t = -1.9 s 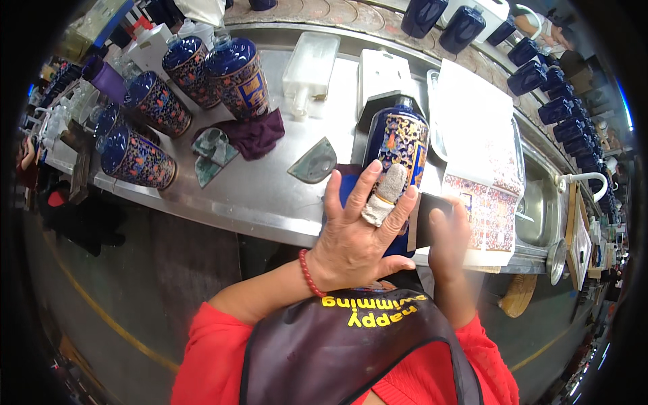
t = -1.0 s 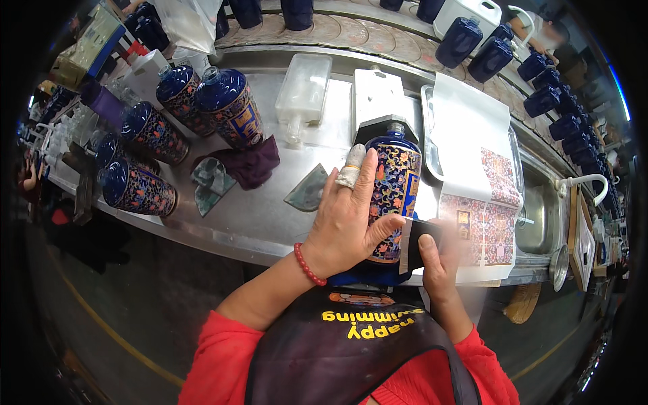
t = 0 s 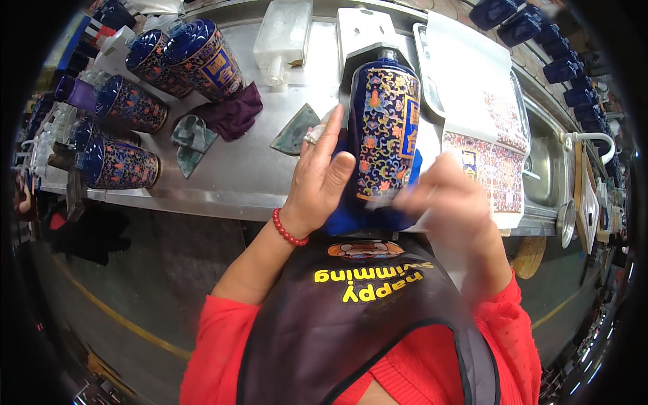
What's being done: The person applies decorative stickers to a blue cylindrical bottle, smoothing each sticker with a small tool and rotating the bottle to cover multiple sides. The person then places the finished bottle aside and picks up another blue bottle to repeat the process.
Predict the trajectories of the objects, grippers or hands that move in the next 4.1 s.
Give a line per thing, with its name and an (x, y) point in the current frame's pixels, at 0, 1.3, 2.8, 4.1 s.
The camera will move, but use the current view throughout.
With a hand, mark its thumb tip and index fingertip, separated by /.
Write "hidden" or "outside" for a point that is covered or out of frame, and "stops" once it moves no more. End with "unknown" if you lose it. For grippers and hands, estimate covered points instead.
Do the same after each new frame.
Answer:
black felt-edged squeegee: (390, 200) (401, 180) (423, 108) (419, 111)
left hand: (352, 160)/(335, 108) (378, 203)/(356, 124) (393, 205)/(369, 127) (389, 209)/(378, 127)
right hand: (404, 221)/(400, 205) (407, 171)/(415, 134) (434, 88)/(428, 69) (428, 86)/(426, 69)

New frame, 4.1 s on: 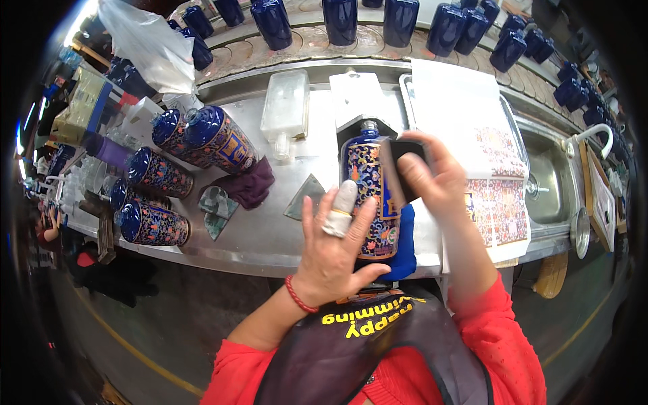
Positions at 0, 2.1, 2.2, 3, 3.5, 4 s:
black felt-edged squeegee: (403, 170) (425, 238) (425, 239) (394, 241) (413, 241) (408, 240)
left hand: (385, 261)/(365, 194) (361, 260)/(382, 248) (362, 263)/(384, 253) (367, 251)/(341, 201) (358, 249)/(373, 223) (361, 252)/(383, 238)
right hand: (408, 146)/(405, 129) (424, 227)/(426, 207) (427, 226)/(430, 205) (403, 229)/(406, 209) (416, 232)/(416, 212) (411, 231)/(411, 212)

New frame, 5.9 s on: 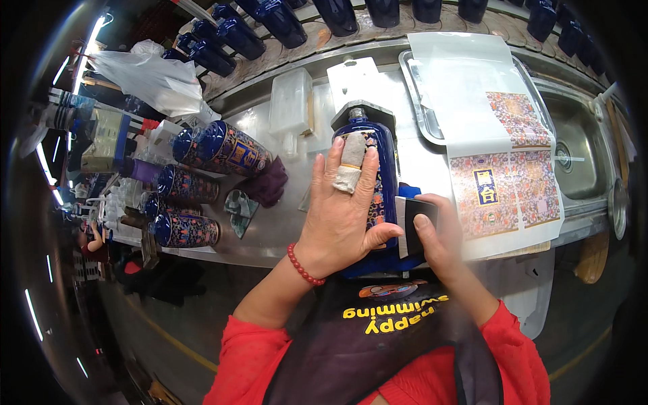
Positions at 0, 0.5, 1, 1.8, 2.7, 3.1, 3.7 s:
black felt-edged squeegee: (415, 226) (414, 224) (416, 225) (388, 215) (377, 110) (389, 171) (407, 174)
left hand: (404, 235)/(371, 150) (401, 257)/(367, 177) (401, 259)/(374, 189) (379, 250)/(350, 201) (375, 242)/(339, 195) (385, 253)/(368, 198) (353, 157)/(364, 116)
right hand: (418, 217)/(419, 197) (416, 216)/(418, 196) (419, 213)/(419, 194) (390, 205)/(394, 183) (363, 146)/(355, 131) (398, 155)/(392, 143) (407, 161)/(403, 150)

